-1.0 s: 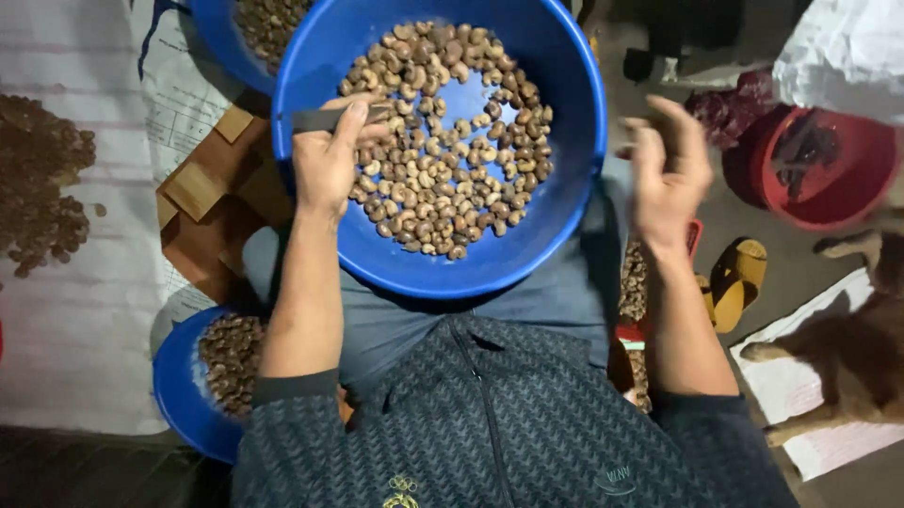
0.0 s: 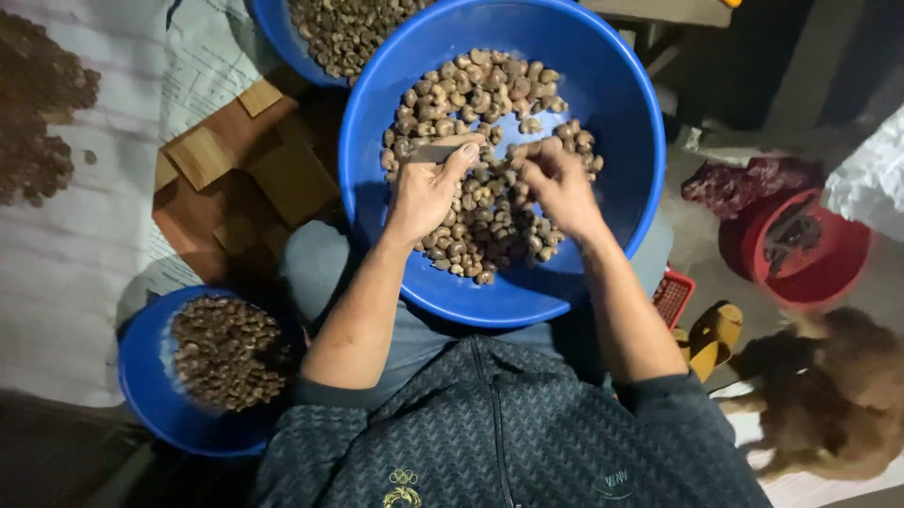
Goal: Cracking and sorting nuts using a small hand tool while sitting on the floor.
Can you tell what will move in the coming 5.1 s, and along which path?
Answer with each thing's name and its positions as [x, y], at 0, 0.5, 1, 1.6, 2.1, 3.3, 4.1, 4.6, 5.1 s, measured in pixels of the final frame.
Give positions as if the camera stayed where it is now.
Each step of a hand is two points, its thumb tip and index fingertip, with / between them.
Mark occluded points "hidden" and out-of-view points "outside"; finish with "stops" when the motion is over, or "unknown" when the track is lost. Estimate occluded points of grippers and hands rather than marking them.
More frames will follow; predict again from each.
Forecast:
small metal knife: [435, 151] [476, 188] [480, 196] [480, 199] [483, 204] [476, 217] [463, 216] [455, 214] [457, 213]
cashew nut: hidden [507, 195] [518, 191] [526, 189] [522, 193] [510, 199] [508, 201] [504, 200] [502, 205]
left hand: [471, 150]/[481, 139] [509, 186]/[522, 178] [516, 188]/[526, 176] [512, 188]/[526, 176] [514, 196]/[527, 183] [502, 203]/[510, 190] [495, 206]/[505, 195] [487, 205]/[496, 195] [486, 205]/[495, 195]
right hand: [520, 165]/[516, 159] [515, 204]/[510, 190] [525, 198]/[521, 188] [534, 197]/[529, 190] [518, 205]/[522, 186] [521, 209]/[521, 193] [505, 206]/[503, 184] [507, 206]/[504, 180] [500, 210]/[502, 185]

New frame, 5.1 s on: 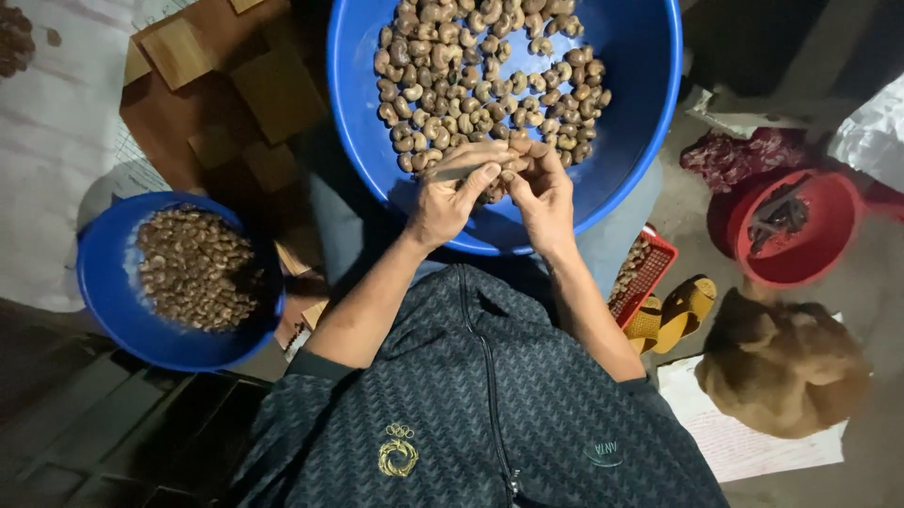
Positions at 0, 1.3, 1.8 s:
right hand: [507, 171]/[513, 144] [580, 79]/[575, 45] [560, 87]/[561, 70]

